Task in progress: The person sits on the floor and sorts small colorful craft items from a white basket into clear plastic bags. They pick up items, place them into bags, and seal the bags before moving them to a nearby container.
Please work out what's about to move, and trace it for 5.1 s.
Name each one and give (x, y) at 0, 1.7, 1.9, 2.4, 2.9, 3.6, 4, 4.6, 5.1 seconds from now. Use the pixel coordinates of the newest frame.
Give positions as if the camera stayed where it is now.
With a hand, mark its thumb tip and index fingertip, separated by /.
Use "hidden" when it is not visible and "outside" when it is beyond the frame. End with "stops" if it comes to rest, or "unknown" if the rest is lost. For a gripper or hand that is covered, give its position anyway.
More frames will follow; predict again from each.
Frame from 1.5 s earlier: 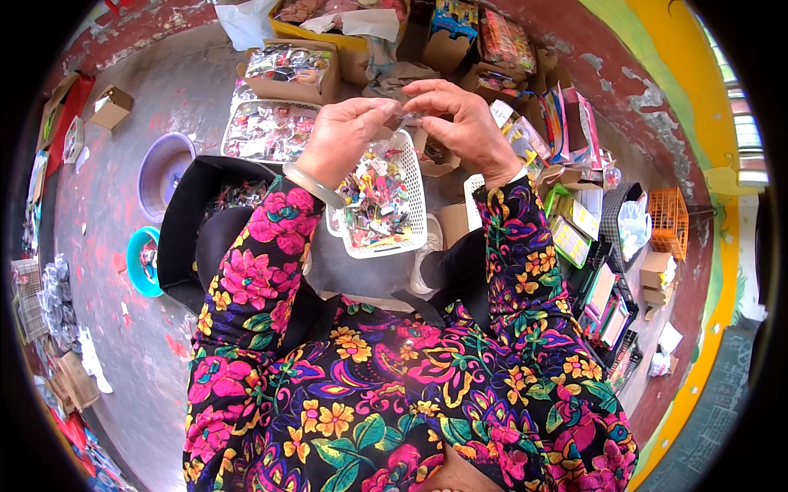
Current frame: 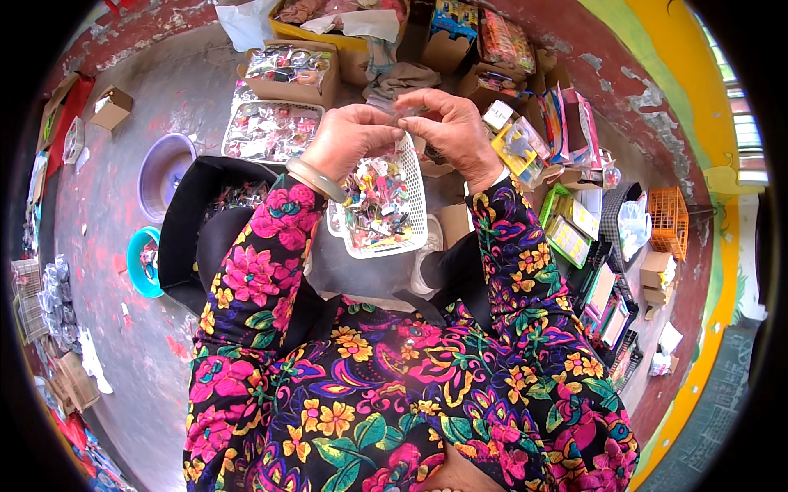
small clear zip bag: (401, 118) (397, 100) (400, 98) (409, 91) (405, 120) (397, 140) stops
round white trinket: hidden (391, 121) (394, 120) (403, 112) (402, 125) (388, 149) (385, 145) (387, 145) (400, 141)
left hand: (398, 129)/(397, 127) (402, 125)/(403, 119) (405, 135)/(403, 123) (400, 133)/(400, 120) (391, 111)/(398, 105) (395, 122)/(395, 124) (388, 110)/(392, 107) (393, 117)/(393, 116) (384, 108)/(387, 112)
right hand: (406, 122)/(401, 109) (421, 100)/(411, 101) (426, 99)/(416, 102) (434, 95)/(428, 94) (415, 109)/(414, 107) (414, 123)/(413, 125) (422, 107)/(419, 106) (406, 114)/(407, 116) (415, 105)/(409, 105)

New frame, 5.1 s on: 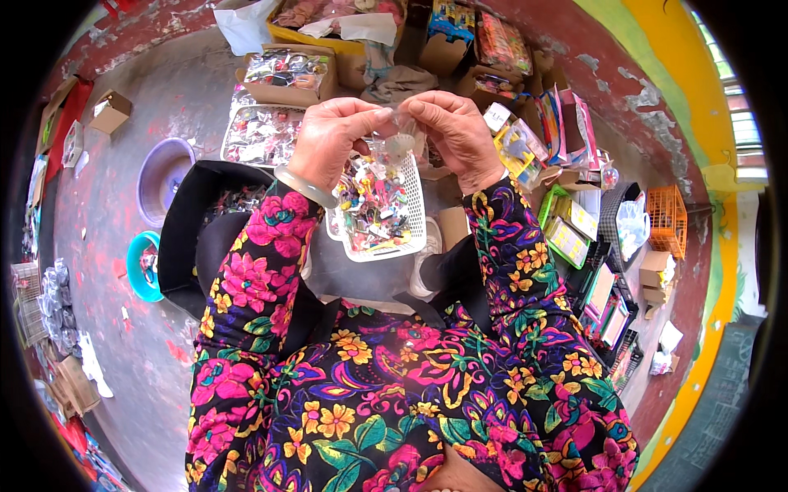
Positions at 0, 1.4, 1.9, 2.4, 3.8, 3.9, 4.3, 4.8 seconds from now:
small clear zip bag: (394, 138) (392, 136) (401, 139) (391, 135) (354, 101) (292, 87) (204, 272) hidden
round white trinket: (399, 144) (390, 140) (405, 151) (392, 140) (358, 110) (293, 99) hidden hidden
left hand: (382, 111)/(386, 116) (385, 111)/(392, 109) (388, 115)/(398, 118) (386, 113)/(387, 113) (335, 77)/(349, 86) (260, 85)/(279, 82) (193, 275)/(196, 272) (222, 286)/(224, 286)
right hand: (414, 108)/(407, 108) (413, 107)/(406, 107) (417, 108)/(410, 110) (406, 116)/(403, 116) (437, 83)/(416, 86) (434, 90)/(418, 96) (411, 118)/(404, 125) (405, 140)/(397, 146)

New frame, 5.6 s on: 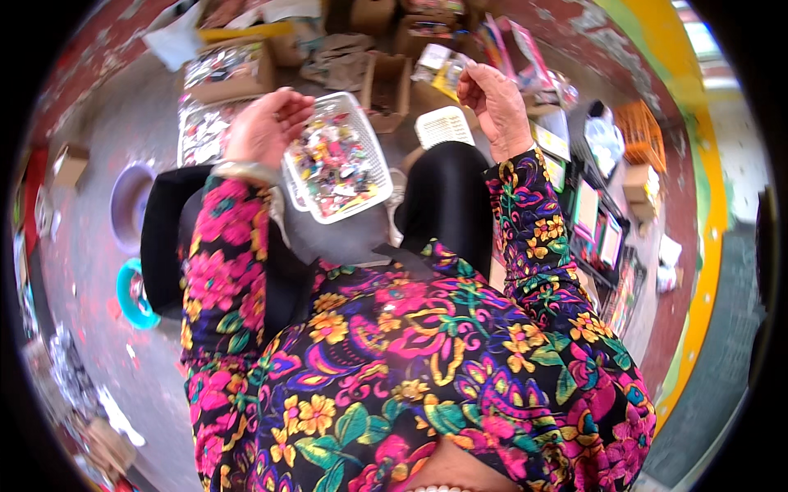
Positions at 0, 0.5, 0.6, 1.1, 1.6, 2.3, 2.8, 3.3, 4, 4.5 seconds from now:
small clear zip bag: hidden hidden hidden hidden hidden (460, 162) (451, 161) (455, 155) (315, 102) (293, 92)
shallow white perforated tray: (446, 138) (446, 138) (446, 138) (446, 138) (456, 155) (473, 155) (434, 115) stops
left hand: (282, 89)/(295, 97) (287, 89)/(296, 100) (286, 91)/(296, 102) (284, 98)/(294, 111) (284, 98)/(292, 112) (282, 102)/(288, 113) (284, 104)/(291, 114) (284, 103)/(292, 114) (301, 102)/(295, 77) (276, 96)/(284, 95)
right hand: (476, 68)/(466, 75) (483, 189)/(479, 191) (462, 189)/(462, 191) (439, 183)/(453, 173) (442, 193)/(458, 176) (463, 169)/(465, 168) (454, 163)/(457, 152) (461, 155)/(466, 138) (341, 88)/(334, 85) (323, 76)/(318, 85)

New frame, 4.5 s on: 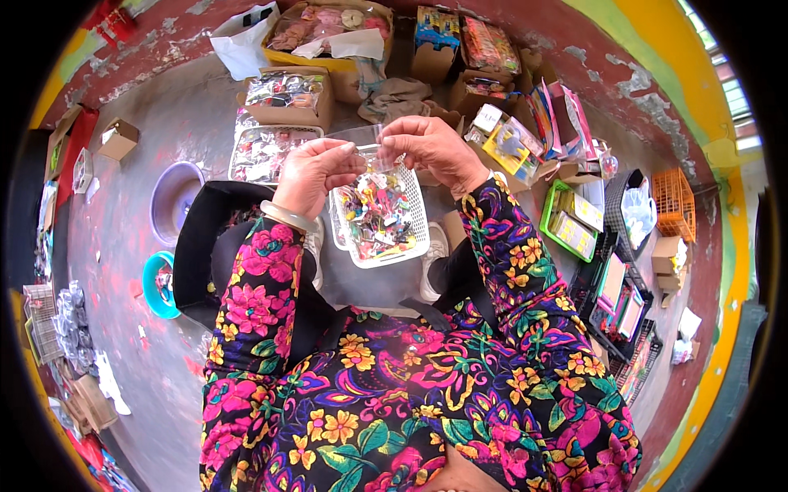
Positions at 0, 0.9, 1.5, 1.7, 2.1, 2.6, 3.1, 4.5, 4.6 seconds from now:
left hand: (344, 145)/(352, 145) (365, 151)/(365, 148) (359, 153)/(365, 156) (359, 153)/(366, 157) (359, 154)/(366, 157) (357, 155)/(367, 157) (358, 155)/(365, 155) (361, 165)/(363, 170) (366, 169)/(367, 174)
right hand: (391, 136)/(384, 142) (376, 145)/(375, 150) (379, 157)/(371, 156) (379, 157)/(372, 155) (374, 158)/(373, 153) stops

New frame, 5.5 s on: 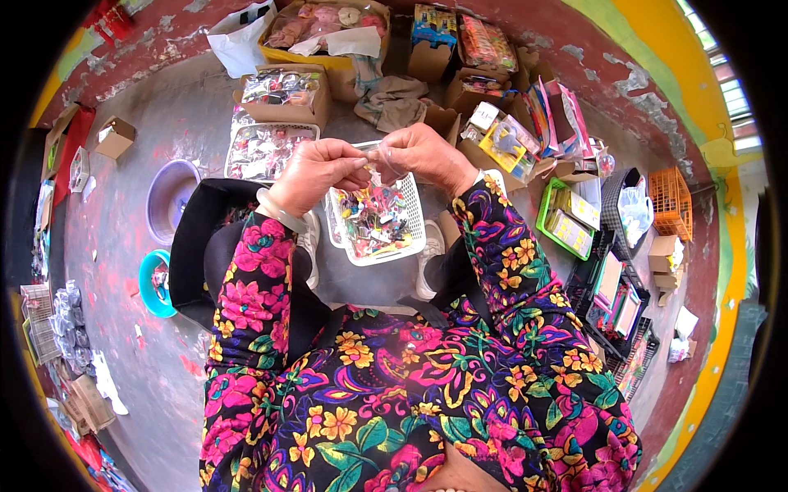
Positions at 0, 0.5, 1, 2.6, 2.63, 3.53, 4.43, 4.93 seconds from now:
small clear zip bag: (374, 159) (373, 157) (353, 156) (305, 119) (305, 119) (314, 125) (322, 125) (326, 126)
left hand: (357, 158)/(365, 162) (358, 156)/(362, 157) (365, 156)/(360, 143) (277, 112)/(282, 106) (276, 113)/(281, 107) (291, 120)/(297, 111) (299, 121)/(307, 112) (306, 121)/(313, 113)
right hand: (379, 153)/(375, 166) (383, 177)/(384, 184) (367, 166)/(369, 163) (405, 243)/(408, 234) (404, 244)/(407, 236) (402, 229)/(404, 225) (393, 238)/(397, 233) (380, 233)/(380, 233)

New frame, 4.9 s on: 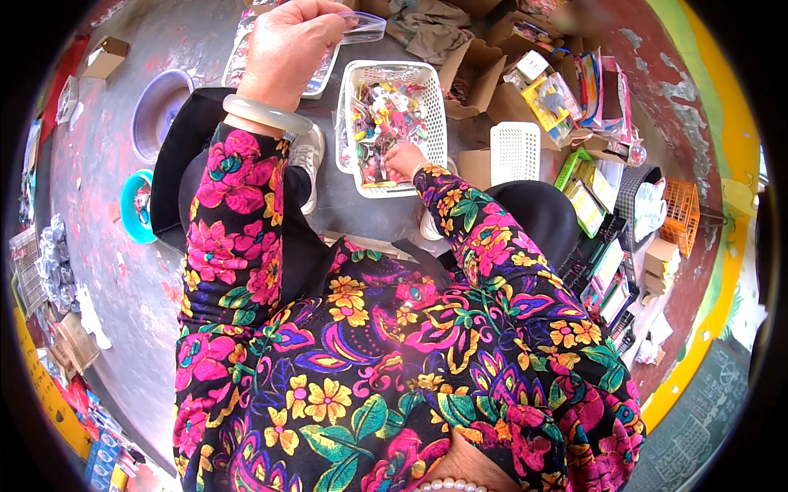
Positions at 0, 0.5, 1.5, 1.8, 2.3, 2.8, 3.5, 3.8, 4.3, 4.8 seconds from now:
small clear zip bag: (363, 28) (366, 29) (372, 34) (370, 34) (372, 33) (370, 32) (387, 53) (380, 42) (405, 63) (417, 70)
pink hair clip: hidden hidden hidden hidden (390, 147) (400, 128) (392, 104) (387, 91) (419, 41) (422, 54)
left hand: (340, 18)/(350, 11) (341, 21)/(349, 13) (357, 24)/(365, 23) (356, 24)/(364, 23) (352, 24)/(361, 20) (345, 28)/(354, 21) (366, 45)/(377, 38) (359, 40)/(367, 35) (389, 56)/(391, 55) (392, 58)/(391, 59)
right hand: (387, 162)/(387, 161) (385, 136)/(385, 140) (402, 176)/(403, 173) (408, 175)/(410, 172) (391, 149)/(385, 144) (395, 139)/(393, 140) (372, 131)/(373, 129) (404, 79)/(402, 81) (456, 31)/(449, 28) (446, 46)/(443, 43)

